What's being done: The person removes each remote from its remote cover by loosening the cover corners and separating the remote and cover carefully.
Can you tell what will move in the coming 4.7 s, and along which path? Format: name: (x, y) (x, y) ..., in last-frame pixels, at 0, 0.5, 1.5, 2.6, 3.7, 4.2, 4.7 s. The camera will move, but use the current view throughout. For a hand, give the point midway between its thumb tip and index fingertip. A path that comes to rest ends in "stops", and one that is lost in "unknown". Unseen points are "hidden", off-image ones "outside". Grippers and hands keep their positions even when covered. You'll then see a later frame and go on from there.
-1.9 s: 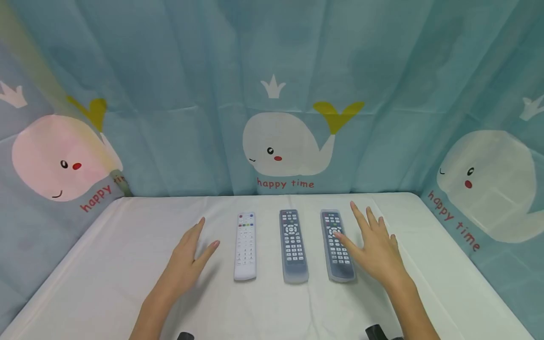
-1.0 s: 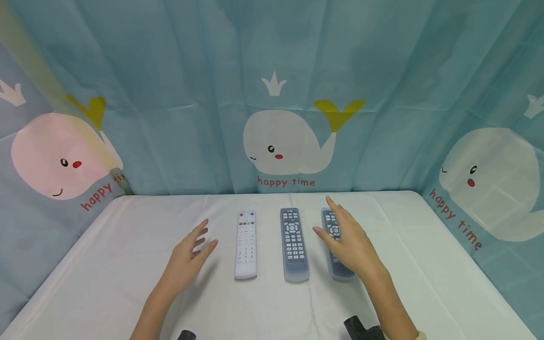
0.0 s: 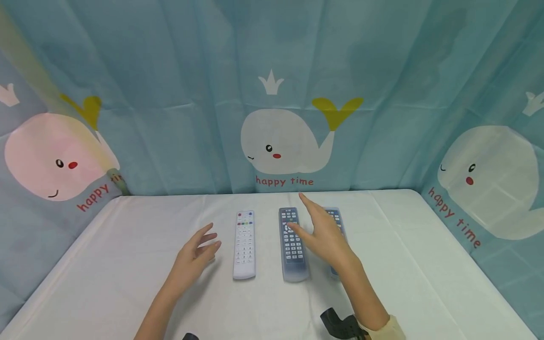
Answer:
left hand: (210, 235) (211, 238) (223, 247) (229, 256) (228, 255) stops
right hand: (291, 210) (273, 212) (249, 230) (244, 250) (243, 249) (242, 245) (244, 241)

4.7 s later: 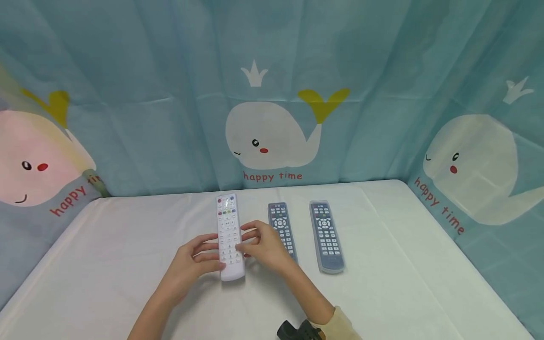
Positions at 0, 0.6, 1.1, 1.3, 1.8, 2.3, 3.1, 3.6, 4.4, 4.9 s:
white remote control: (230, 237) (228, 235) (227, 232) (227, 231) (225, 227) (224, 225) (226, 233) (228, 237) (230, 241) (229, 243)
translucent silicone remote cover: (230, 239) (228, 237) (227, 234) (227, 233) (225, 229) (224, 227) (226, 233) (228, 238) (230, 243) (229, 245)
left hand: (215, 251) (211, 244) (209, 236) stops
right hand: (232, 240) (230, 237) (230, 233) (230, 232) (229, 230) (230, 224) (231, 223) (230, 227) (229, 229) (227, 231)

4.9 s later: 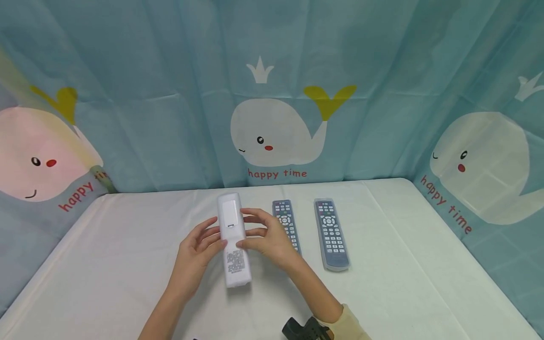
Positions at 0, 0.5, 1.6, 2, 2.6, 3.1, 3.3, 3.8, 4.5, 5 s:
left hand: (214, 229) (214, 225) (223, 217) (222, 218) (217, 209) (220, 210) (221, 210) (223, 212) (223, 211) (219, 213)
right hand: (232, 228) (232, 221) (237, 210) (236, 209) (232, 207) stops

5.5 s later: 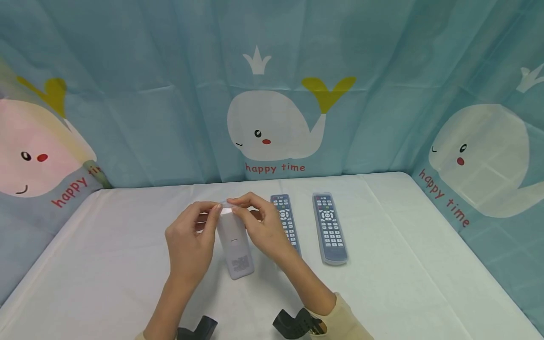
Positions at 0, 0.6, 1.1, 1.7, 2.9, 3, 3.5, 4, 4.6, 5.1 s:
left hand: (210, 208) (204, 206) (204, 204) (209, 204) (222, 209) stops

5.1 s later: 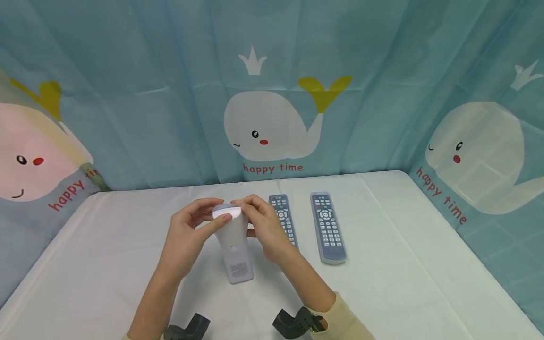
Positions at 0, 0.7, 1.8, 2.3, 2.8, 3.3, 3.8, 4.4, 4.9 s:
white remote control: (234, 245) (232, 244) (232, 237) stops
translucent silicone remote cover: (234, 246) (233, 245) (233, 240) (234, 236) (236, 235) (235, 237) (235, 238) (235, 240) (236, 242)
left hand: (219, 208) (214, 208) (219, 224) (220, 225) (223, 236) (222, 239) (224, 242) (224, 247) (223, 249)
right hand: (231, 205) (233, 204) (236, 203) (237, 204) (235, 219) (235, 235) (236, 238) (237, 240) (237, 243)

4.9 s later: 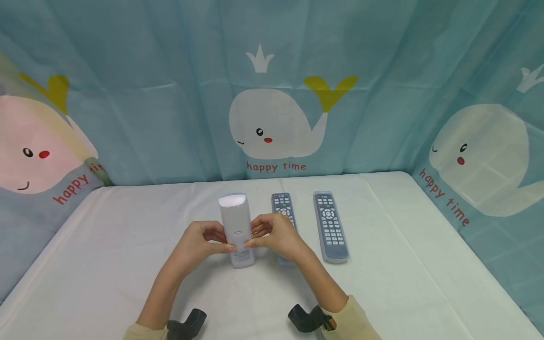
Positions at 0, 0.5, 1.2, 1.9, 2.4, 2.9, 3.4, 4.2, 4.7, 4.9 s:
left hand: (226, 245) (227, 249) (227, 245) (231, 239) (231, 234) (232, 234) (232, 235) (232, 240) stops
right hand: (240, 240) (241, 243) (240, 241) (241, 233) (242, 229) (242, 220) (248, 210) (251, 208) (254, 204) (257, 204)

